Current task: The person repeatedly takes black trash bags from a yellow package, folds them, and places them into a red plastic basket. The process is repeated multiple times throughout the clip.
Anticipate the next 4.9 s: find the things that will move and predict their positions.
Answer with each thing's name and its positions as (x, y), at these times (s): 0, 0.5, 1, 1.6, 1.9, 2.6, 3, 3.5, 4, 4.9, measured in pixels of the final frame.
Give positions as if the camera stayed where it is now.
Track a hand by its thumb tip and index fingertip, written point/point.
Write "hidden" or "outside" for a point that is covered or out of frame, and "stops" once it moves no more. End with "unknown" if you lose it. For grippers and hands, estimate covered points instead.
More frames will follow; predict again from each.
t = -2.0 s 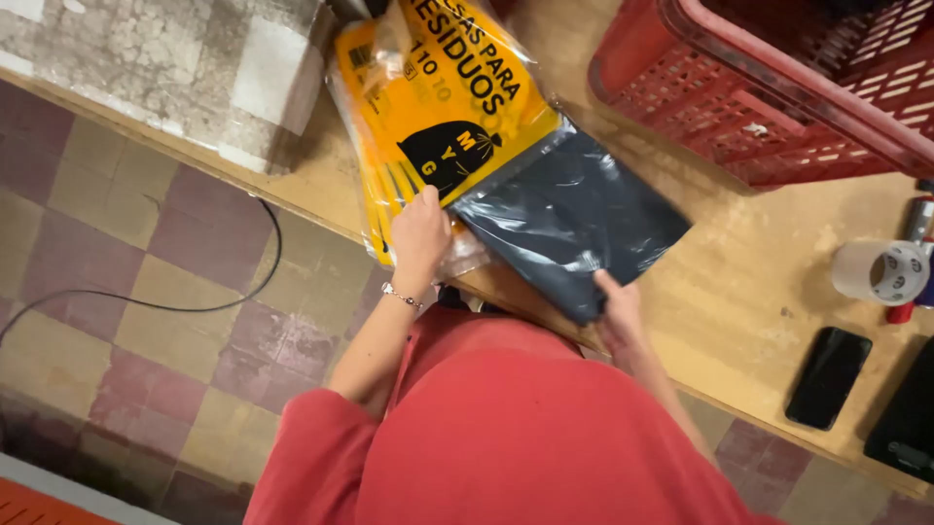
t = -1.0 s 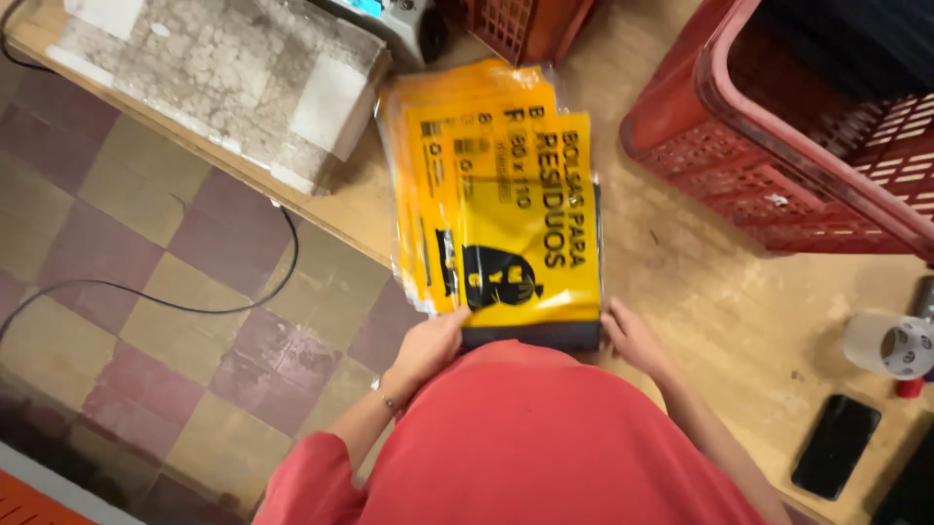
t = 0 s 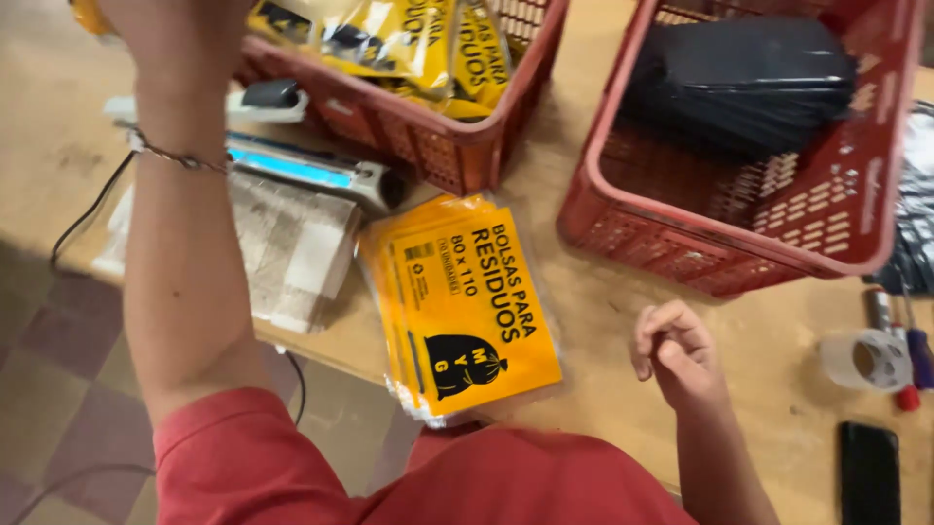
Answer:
yellow printed plastic package: (93, 15) outside outside outside outside outside outside outside outside hidden
stack of folded black trash bags: (741, 80) (741, 80) (741, 80) (730, 69) (724, 66) (727, 70) (748, 51) (869, 45) (923, 299) (686, 385)
left hand: (256, 61)/(277, 57) (610, 108)/(604, 110) (659, 88)/(648, 80) (670, 35)/(634, 58) (656, 30)/(626, 44) (663, 60)/(634, 74) (718, 38)/(694, 39) unknown
right hand: (664, 346)/(649, 335) (639, 363)/(641, 362) (799, 176)/(812, 175) (739, 126)/(768, 74) (746, 125)/(767, 88) (745, 117)/(777, 95) (764, 105)/(811, 85) (813, 168)/(738, 169) (645, 310)/(689, 280) (769, 424)/(786, 417)

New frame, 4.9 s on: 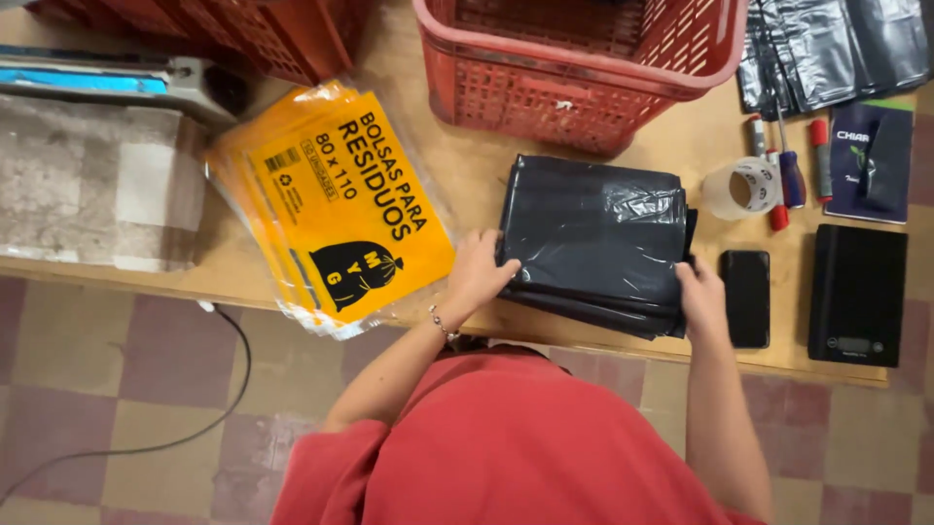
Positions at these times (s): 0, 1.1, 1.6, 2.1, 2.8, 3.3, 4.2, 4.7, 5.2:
folded black trash bag bundle: hidden (536, 295) (523, 297) (490, 296) (472, 316) (453, 252) (394, 269) (328, 208) (241, 86)
yellow printed plastic package: (347, 207) (347, 207) (362, 184) (354, 178) (362, 171) (358, 157) (375, 172) (390, 209) (344, 61)
left hand: (520, 261)/(502, 236) (454, 301)/(438, 296) (357, 254)/(349, 218) (362, 247)/(364, 250) (362, 237)/(358, 229) (329, 260)/(320, 258) (324, 280)/(322, 266) (320, 301)/(265, 255) (134, 44)/(151, 25)
right hand: (670, 259)/(686, 251) (600, 306)/(593, 306) (567, 330)/(583, 313) (528, 346)/(546, 334) (509, 354)/(527, 341) (477, 289)/(495, 281) (445, 219)/(454, 222) (413, 235)/(411, 237) (453, 200)/(448, 203)

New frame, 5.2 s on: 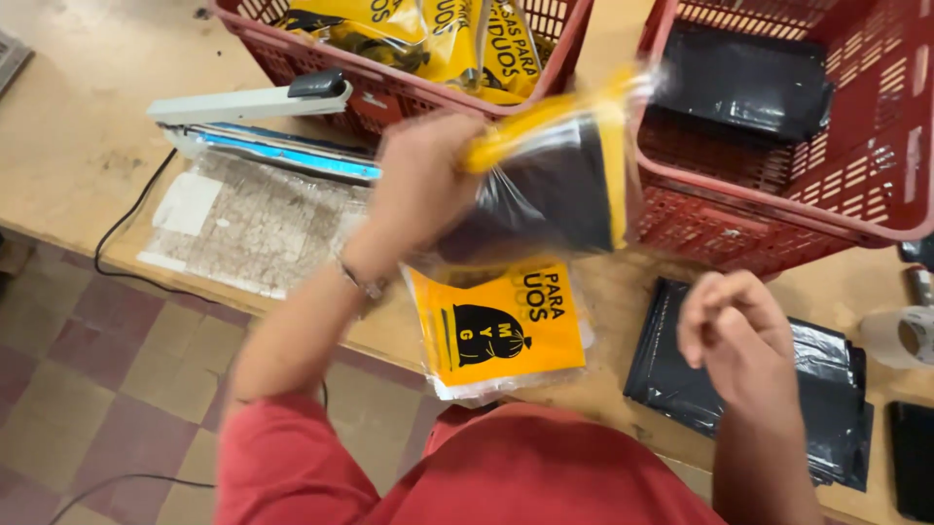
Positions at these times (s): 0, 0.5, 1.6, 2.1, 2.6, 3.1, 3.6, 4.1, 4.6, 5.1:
folded black trash bag bundle: hidden hidden (699, 396) (655, 416) (606, 411) (588, 407) (609, 409) (603, 415) (598, 412) (579, 346)
yellow printed plastic package: (499, 314) (499, 314) (499, 314) (505, 272) (489, 257) (481, 254) (477, 257) (479, 257) (486, 259) (475, 244)
left hand: (468, 161)/(488, 151) (435, 76)/(433, 50) (609, 398)/(608, 390) (503, 365)/(513, 329) (509, 325)/(504, 319) (510, 316)/(505, 299) (502, 318)/(503, 318) (529, 310)/(514, 311) (515, 313)/(515, 307) (467, 329)/(463, 328)
right hand: (717, 312)/(707, 313) (752, 401)/(751, 403) (818, 494)/(734, 442) (690, 455)/(706, 450) (648, 450)/(660, 455) (629, 436)/(641, 442) (659, 440)/(670, 437) (656, 450)/(665, 436) (646, 440)/(657, 427) (611, 373)/(624, 373)

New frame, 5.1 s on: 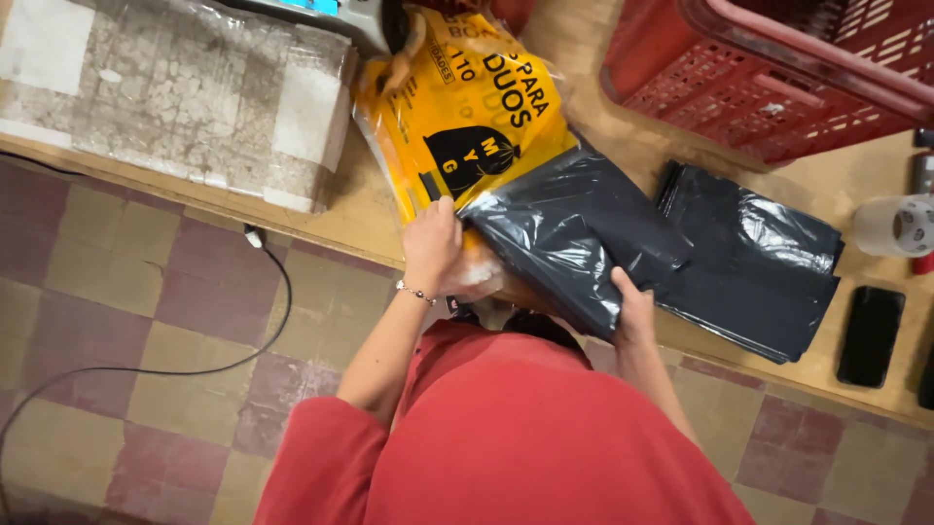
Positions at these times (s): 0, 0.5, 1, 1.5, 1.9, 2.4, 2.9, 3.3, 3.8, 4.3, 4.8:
folded black trash bag bundle: (576, 236) (517, 233) (516, 222) (534, 183) (579, 85) hidden hidden hidden hidden hidden hidden
yellow printed plastic package: (474, 114) (474, 111) (497, 145) (538, 229) (594, 33) hidden hidden hidden hidden hidden hidden
folded black trash bag bundle: hidden hidden hidden hidden hidden hidden hidden (742, 278) (632, 292) (635, 297) (604, 305)
yellow printed plastic package: hidden hidden hidden (530, 201) (530, 201) (530, 201) (530, 201) (530, 201) (500, 155) (492, 150) (482, 142)
left hand: (455, 218)/(450, 218) (438, 211)/(437, 205) (450, 254)/(449, 249) (515, 256)/(508, 192) outside (602, 52)/(608, 27) (665, 292)/(635, 273) (659, 298)/(659, 292) (497, 263)/(499, 254) (487, 236)/(498, 210) (507, 200)/(504, 200)
right hand: (611, 265)/(620, 264) (589, 199)/(593, 197) (587, 215)/(593, 215) (638, 234)/(634, 234) (804, 255)/(778, 261) (653, 314)/(648, 313) (646, 326)/(643, 321) (720, 345)/(681, 335) (664, 330)/(665, 338) (679, 345)/(687, 333) (655, 353)/(661, 351)

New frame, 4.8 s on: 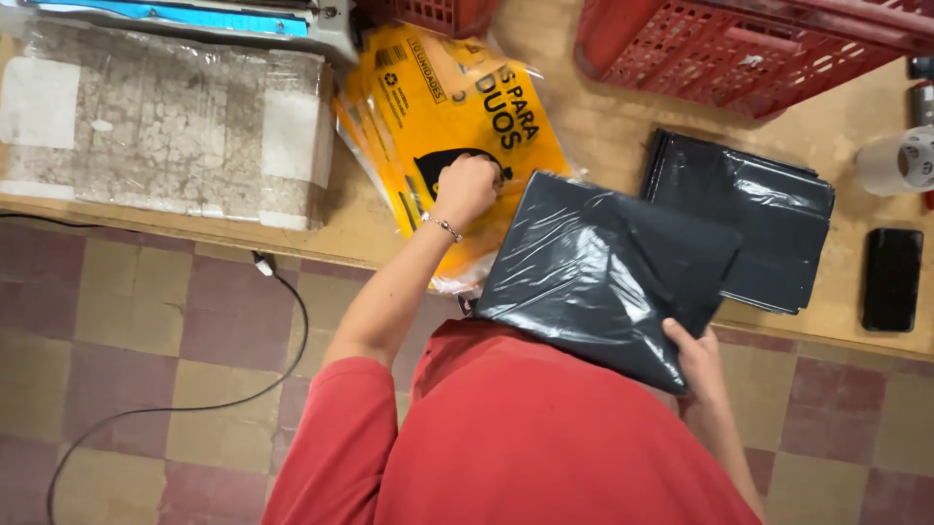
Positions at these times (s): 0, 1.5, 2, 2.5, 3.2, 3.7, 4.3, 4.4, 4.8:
folded black trash bag bundle: (606, 277) (604, 283) (598, 253) (521, 238) (528, 212) (519, 158) (531, 183) stops
yellow printed plastic package: (460, 131) (467, 128) (468, 124) (455, 123) (521, 158) (528, 171) (539, 184) (540, 187) (546, 190)
left hand: (496, 187)/(493, 187) (511, 179)/(506, 177) (471, 219)/(469, 213) (432, 221)/(430, 210) (470, 287)/(478, 269) (527, 233)/(478, 167) (491, 247)/(461, 246) (502, 244)/(470, 248) (519, 229)/(505, 221)
right hand: (662, 317)/(669, 314) (659, 314)/(666, 312) (649, 279)/(658, 274) (574, 213)/(586, 211) (605, 242)/(609, 253) (593, 181)/(588, 183) (577, 246)/(601, 221) (567, 246)/(593, 217) (560, 226)/(582, 208)

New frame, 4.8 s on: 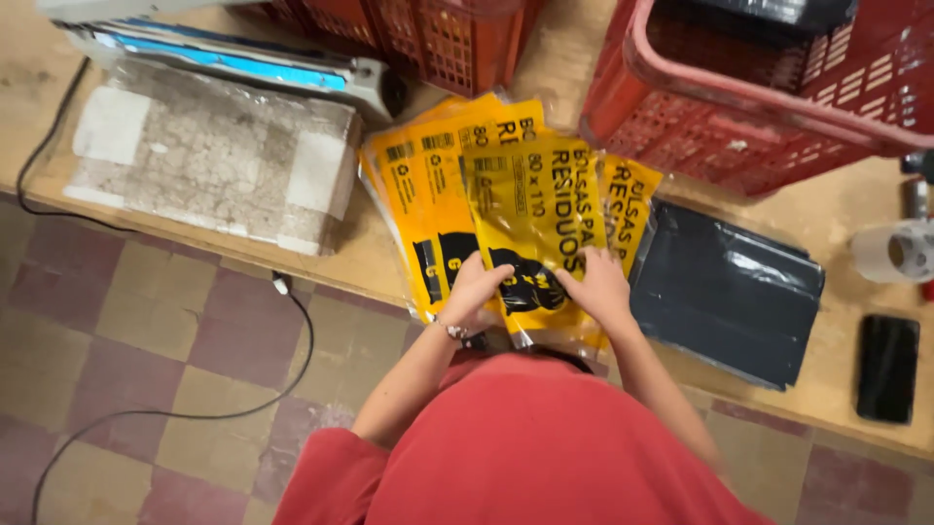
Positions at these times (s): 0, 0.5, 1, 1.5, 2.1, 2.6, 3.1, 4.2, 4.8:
folded black trash bag bundle: (537, 230) (526, 230) (522, 259) outside hidden hidden hidden hidden hidden
yellow printed plastic package: (537, 236) (526, 233) (522, 259) outside hidden hidden hidden hidden hidden
folded black trash bag bundle: hidden hidden hidden hidden hidden hidden (728, 293) (651, 329) (621, 322)
yellow printed plastic package: (625, 211) (625, 211) (625, 211) (625, 211) (549, 228) (501, 190) (487, 200) (497, 184) (488, 181)
left hand: (514, 271)/(504, 263) (487, 256)/(459, 255) (433, 243)/(444, 255) (413, 279)/(421, 287) (536, 275)/(524, 232) (556, 241)/(530, 219) (661, 312)/(643, 309) (503, 247)/(500, 245) (515, 248)/(507, 242)
right hand: (555, 273)/(579, 258) (558, 270)/(590, 246) (544, 237)/(547, 227) outside (711, 247)/(719, 232) (679, 331)/(683, 329) (637, 374)/(633, 369) (716, 369)/(724, 357) (681, 365)/(690, 359)

